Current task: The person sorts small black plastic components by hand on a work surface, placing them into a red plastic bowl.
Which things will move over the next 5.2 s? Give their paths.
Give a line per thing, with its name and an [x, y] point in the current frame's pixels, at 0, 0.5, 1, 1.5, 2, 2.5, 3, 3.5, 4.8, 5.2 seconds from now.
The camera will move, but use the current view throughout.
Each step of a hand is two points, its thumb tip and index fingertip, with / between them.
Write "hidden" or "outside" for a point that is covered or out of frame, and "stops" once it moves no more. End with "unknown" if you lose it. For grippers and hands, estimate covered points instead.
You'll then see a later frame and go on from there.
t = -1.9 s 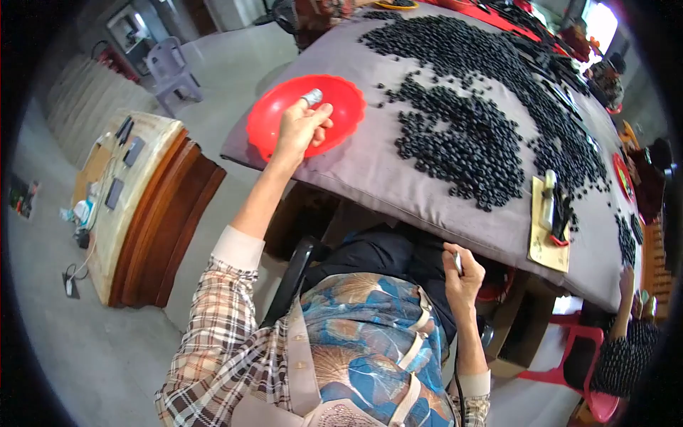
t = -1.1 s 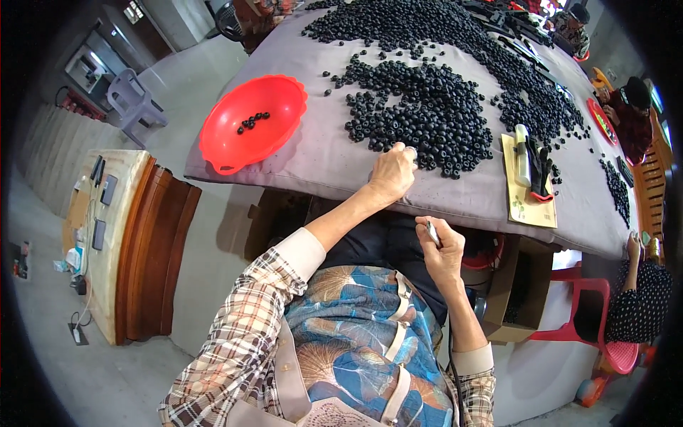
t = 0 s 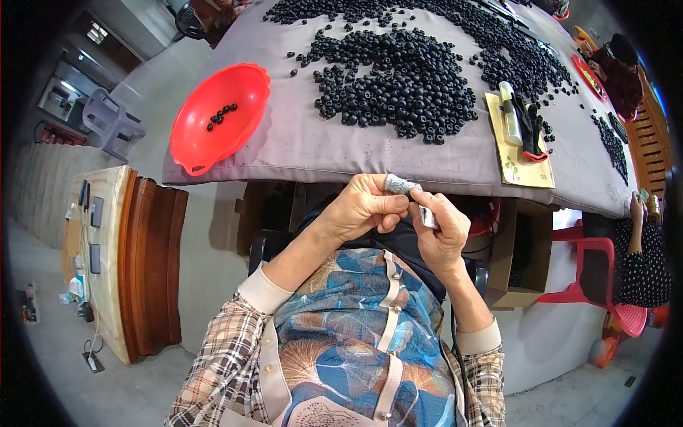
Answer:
small craft knife with white handle: [426, 215] [425, 200] [417, 198] [415, 199] [414, 200] [411, 200] [412, 197] [411, 200] [432, 201] [435, 215]
left hand: [403, 195]/[413, 195] [399, 185]/[411, 180] [400, 186]/[411, 181] [398, 183]/[411, 184] [396, 185]/[408, 185] [398, 190]/[408, 189] [403, 196]/[411, 194] [396, 187]/[408, 183] [397, 183]/[400, 191] [407, 192]/[411, 198]

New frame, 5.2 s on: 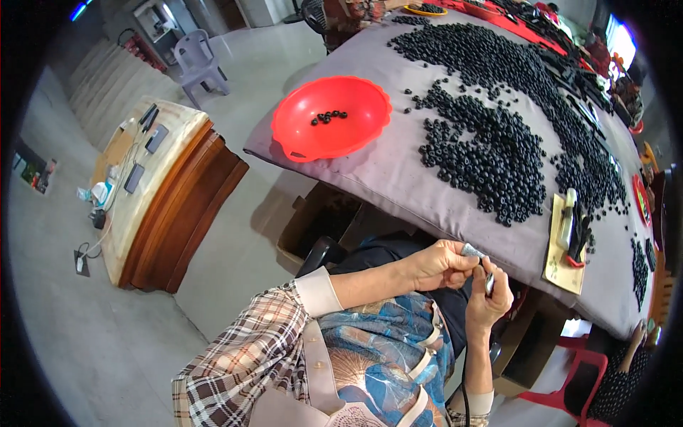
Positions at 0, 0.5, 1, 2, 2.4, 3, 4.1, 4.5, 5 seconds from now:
small craft knife with white handle: [489, 283] [486, 281] [479, 277] [476, 271] [481, 272] [500, 260] [504, 261] stops
small black plastic bead: hidden hidden hidden hidden [488, 200] [485, 256] [486, 261] stops
left hand: [475, 256]/[475, 262] [403, 144]/[405, 150] [421, 154]/[425, 156] [487, 203]/[490, 192] [487, 208]/[489, 197] [483, 263]/[489, 257] [484, 267]/[488, 257] [481, 268]/[485, 261] [480, 270]/[486, 264]
right hand: [476, 267]/[485, 258] [473, 266]/[479, 266] [467, 266]/[474, 264] [466, 265]/[471, 263] [470, 264]/[475, 264] [490, 258]/[486, 264] [497, 260]/[491, 276] stops

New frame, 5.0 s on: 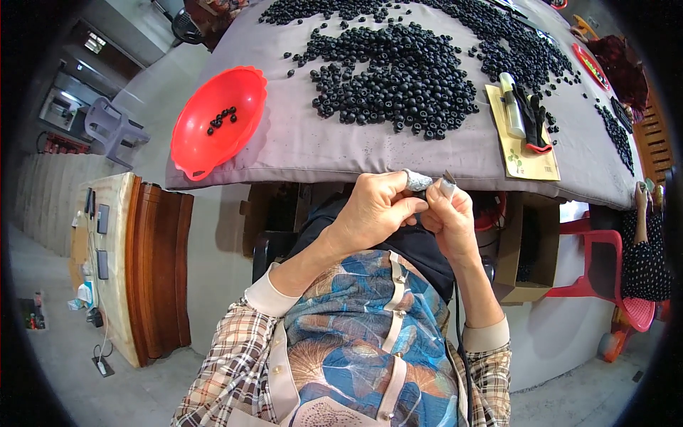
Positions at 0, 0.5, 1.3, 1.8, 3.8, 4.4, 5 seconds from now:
small craft knife with white handle: [447, 186] [446, 184] [420, 188] [420, 188] [414, 188] [416, 188] [419, 182]
small black plastic bead: [422, 194] [416, 179] [410, 173] stops
left hand: [420, 202]/[425, 192] [415, 185]/[424, 177] [404, 176]/[416, 166] [403, 177]/[414, 171] stops
right hand: [434, 188]/[430, 202] [434, 190]/[426, 196] [420, 199]/[421, 180] [420, 198]/[420, 183] [416, 198]/[413, 186] [415, 194]/[413, 185] [420, 189]/[417, 183]

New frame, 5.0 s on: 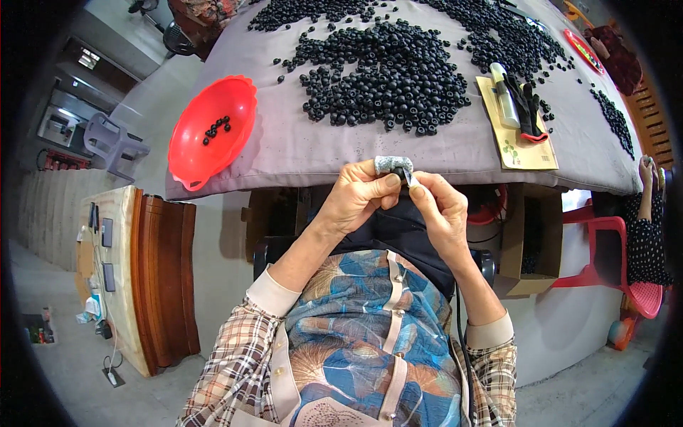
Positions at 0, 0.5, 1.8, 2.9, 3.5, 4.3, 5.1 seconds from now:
small craft knife with white handle: [411, 179] [429, 177] [427, 176] [423, 179] [421, 185] [422, 192] [432, 209]
small black plastic bead: [399, 173] [411, 184] hidden hidden hidden hidden hidden
small black plastic bead: hidden hidden hidden hidden [400, 177] [406, 185] [415, 185]
left hand: [397, 177]/[407, 172] [408, 186]/[418, 185] [202, 121]/[215, 119] [385, 132]/[384, 126] [396, 169]/[402, 159] [398, 183]/[406, 185] [410, 187]/[420, 179]
right hand: [413, 187]/[409, 181] [419, 182]/[417, 182] [413, 183]/[412, 184] [411, 182]/[410, 188] [409, 189]/[408, 173] [408, 192]/[408, 180] [417, 202]/[423, 185]

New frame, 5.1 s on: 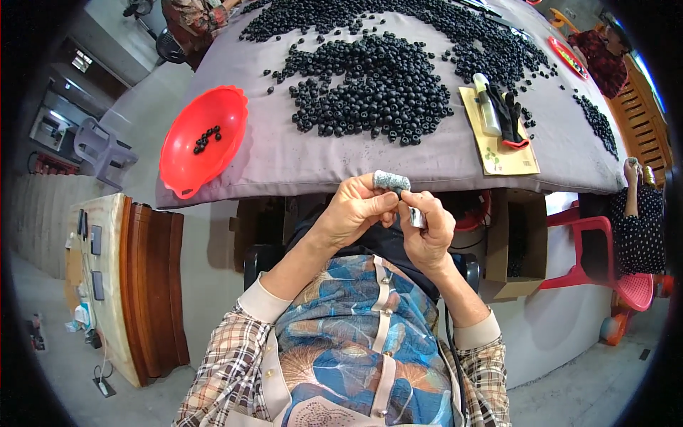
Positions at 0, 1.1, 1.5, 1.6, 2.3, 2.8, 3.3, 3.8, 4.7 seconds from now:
small craft knife with white handle: [415, 216] [396, 198] stops
small black plastic bead: [398, 193] [385, 184] [386, 184] [386, 184] [383, 186] [384, 185] [384, 186] [384, 186] [384, 180]
left hand: [394, 195]/[403, 188] [382, 187]/[390, 179] [382, 188]/[391, 179] [382, 189]/[391, 179] [382, 190]/[390, 182] [383, 191]/[391, 182] [384, 191]/[390, 183] [385, 191]/[392, 184] [378, 184]/[390, 176]
right hand: [401, 210]/[406, 194] [396, 208]/[399, 188] [397, 208]/[399, 189] [396, 208]/[399, 190] [395, 210]/[393, 195] [394, 208]/[392, 191] [393, 205]/[390, 192] [394, 203]/[390, 193] [395, 205]/[395, 190]

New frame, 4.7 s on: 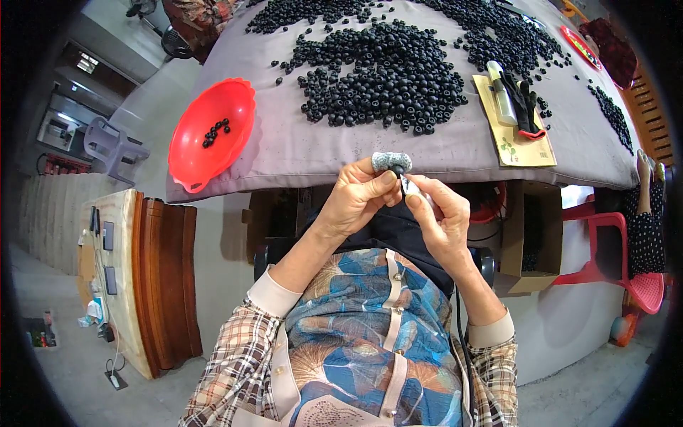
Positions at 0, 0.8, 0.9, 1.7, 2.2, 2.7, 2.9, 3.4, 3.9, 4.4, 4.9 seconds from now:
small craft knife with white handle: [410, 188] [410, 185] [412, 180] [417, 175] [417, 175] [417, 173] [420, 171] [416, 178] [414, 180] stops
small black plastic bead: hidden hidden hidden hidden hidden hidden [400, 160] [407, 175] [406, 176] [402, 175] [400, 175]
left hand: [391, 173]/[403, 166] [395, 173]/[405, 171] [395, 174]/[406, 171] [196, 124]/[208, 115] [388, 119]/[379, 115] [394, 129]/[393, 121] [398, 152]/[401, 149] [402, 174]/[405, 165] [405, 176]/[408, 167] [399, 174]/[403, 161] [400, 178]/[402, 165]
right hand: [409, 196]/[409, 180] [410, 193]/[410, 180] [411, 190]/[412, 178] [419, 178]/[409, 174] [416, 181]/[409, 178] [417, 181]/[410, 178] [422, 182]/[414, 176] [416, 186]/[412, 175] [411, 188]/[410, 174] stops

